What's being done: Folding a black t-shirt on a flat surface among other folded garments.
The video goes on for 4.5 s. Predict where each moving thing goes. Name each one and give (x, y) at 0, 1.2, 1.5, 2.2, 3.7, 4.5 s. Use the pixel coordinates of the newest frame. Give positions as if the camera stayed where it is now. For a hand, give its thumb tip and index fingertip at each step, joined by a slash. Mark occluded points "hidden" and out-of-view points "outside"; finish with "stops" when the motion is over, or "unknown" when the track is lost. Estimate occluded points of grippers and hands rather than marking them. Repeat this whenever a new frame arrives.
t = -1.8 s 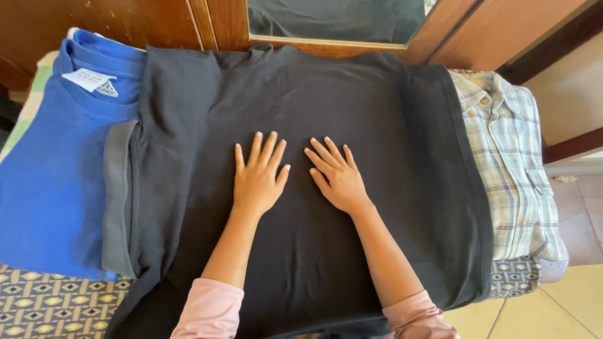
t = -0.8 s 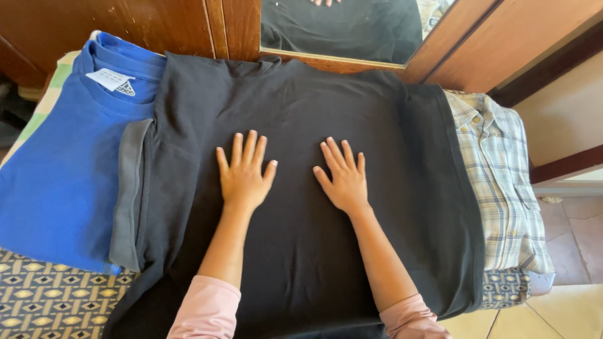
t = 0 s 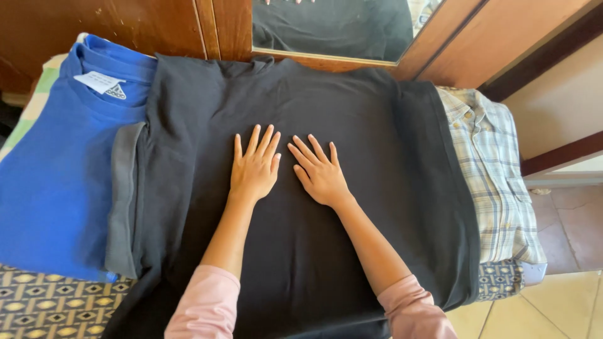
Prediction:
black t-shirt: (300, 190) (300, 190) (300, 190) (300, 190) (298, 193) (305, 207)
left hand: (279, 152)/(277, 129) (238, 125)/(229, 102) (236, 163)/(223, 139) (228, 272)/(215, 241) outside outside
right hand: (296, 167)/(293, 143) (382, 152)/(393, 134) (390, 195)/(399, 175) (371, 260)/(381, 233) (457, 324)/(447, 315) (519, 324)/(514, 299)

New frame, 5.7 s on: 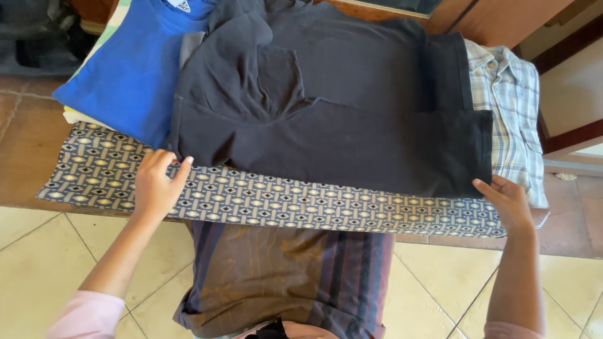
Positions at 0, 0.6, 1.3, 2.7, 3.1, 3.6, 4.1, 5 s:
black t-shirt: (330, 104) (339, 97) (332, 103) (332, 118) (330, 118) (331, 118) (336, 115) (327, 132)
left hand: (190, 161)/(175, 164) (205, 78)/(199, 82) (181, 146)/(169, 148) (164, 171)/(168, 177) (157, 179)/(162, 187) (176, 172)/(164, 160) (161, 175)/(145, 141) (179, 219)/(163, 191)
right hand: (476, 181)/(481, 179) (485, 156)/(481, 159) (493, 179)/(486, 185) (482, 206)/(478, 213) (483, 210)/(482, 214) (475, 198)/(476, 204) (511, 194)/(515, 194) (487, 225)/(487, 227)

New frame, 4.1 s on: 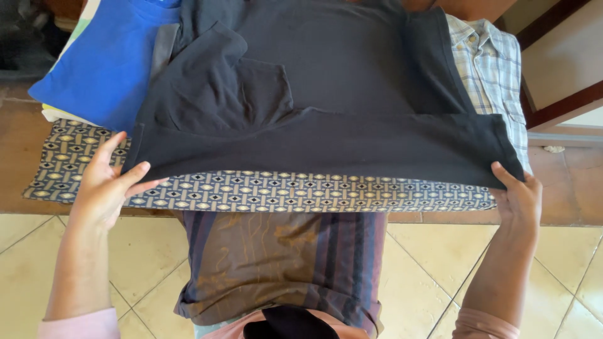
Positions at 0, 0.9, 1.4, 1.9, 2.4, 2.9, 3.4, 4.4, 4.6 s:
black t-shirt: (318, 96) (312, 115) (310, 111) stops
left hand: (146, 166)/(127, 134) (169, 211)/(151, 184) (155, 177)/(133, 170) (159, 179)/(139, 169) (159, 181)/(138, 168) (160, 180)/(138, 166) (277, 172)/(286, 158) (288, 136)/(282, 132) (287, 136)/(285, 130)
right hand: (495, 164)/(499, 164) (474, 197)/(474, 199) (481, 172)/(481, 189) (485, 148)/(487, 154) (481, 126)/(484, 136) (462, 165)/(473, 171) (316, 178)/(318, 178) (441, 153)/(452, 152) (427, 156)/(440, 146)

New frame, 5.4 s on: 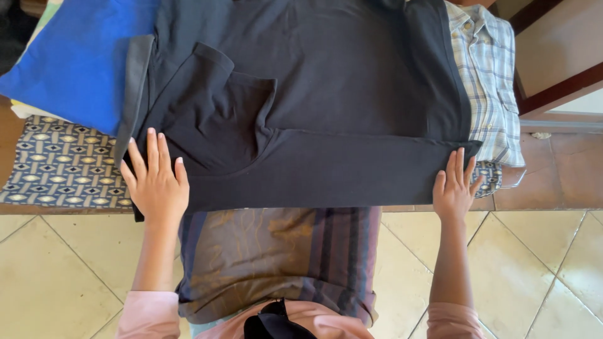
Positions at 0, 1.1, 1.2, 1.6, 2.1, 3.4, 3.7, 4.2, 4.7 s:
left hand: (184, 161)/(165, 137) (176, 178)/(161, 153) (179, 179)/(162, 157) (294, 162)/(288, 137) (264, 127)/(247, 95) (282, 40)/(272, 15) (273, 21)/outside (255, 20)/outside (288, 81)/(279, 61)
right hand: (441, 170)/(452, 150) (418, 177)/(421, 157) (428, 176)/(440, 159) (316, 169)/(317, 145) (369, 133)/(379, 111) (303, 49)/(311, 25) (314, 33)/(325, 12) (366, 42)/(379, 24) (336, 93)/(337, 74)

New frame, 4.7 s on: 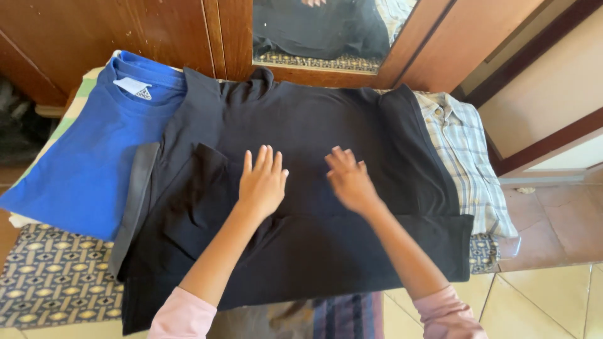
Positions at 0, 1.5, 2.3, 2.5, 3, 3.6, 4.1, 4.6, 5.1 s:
left hand: (284, 171)/(275, 152) (231, 254)/(222, 228) (249, 272)/(237, 245) (275, 267)/(269, 240) (195, 281)/(180, 254) (219, 271)/(208, 247) (243, 219)/(233, 193) (233, 238)/(230, 215) (158, 297)/(165, 270)
right hand: (330, 176)/(330, 158) (320, 256)/(323, 229) (354, 261)/(353, 243) (305, 272)/(300, 249) (392, 256)/(387, 237) (353, 258)/(356, 235) (282, 226)/(282, 200) (292, 195)/(295, 172) (250, 174)/(252, 155)

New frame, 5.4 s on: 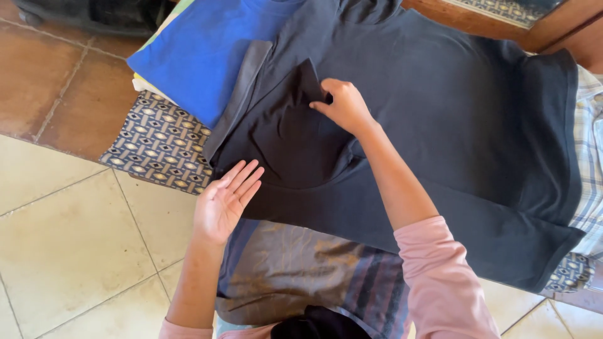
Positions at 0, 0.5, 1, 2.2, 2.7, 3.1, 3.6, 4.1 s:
left hand: (226, 177)/(244, 160) (225, 153)/(258, 155) (238, 133)/(246, 136) (244, 177)/(236, 172) (249, 124)/(239, 129) (235, 117)/(233, 125) (220, 128)/(223, 121) (252, 169)/(241, 145)
right hand: (313, 107)/(325, 90) (306, 198)/(289, 190) (370, 159)/(358, 140) (350, 195)/(350, 187) (351, 150)/(364, 146) (365, 151)/(367, 139) (359, 153)/(363, 144) (351, 150)/(366, 158)

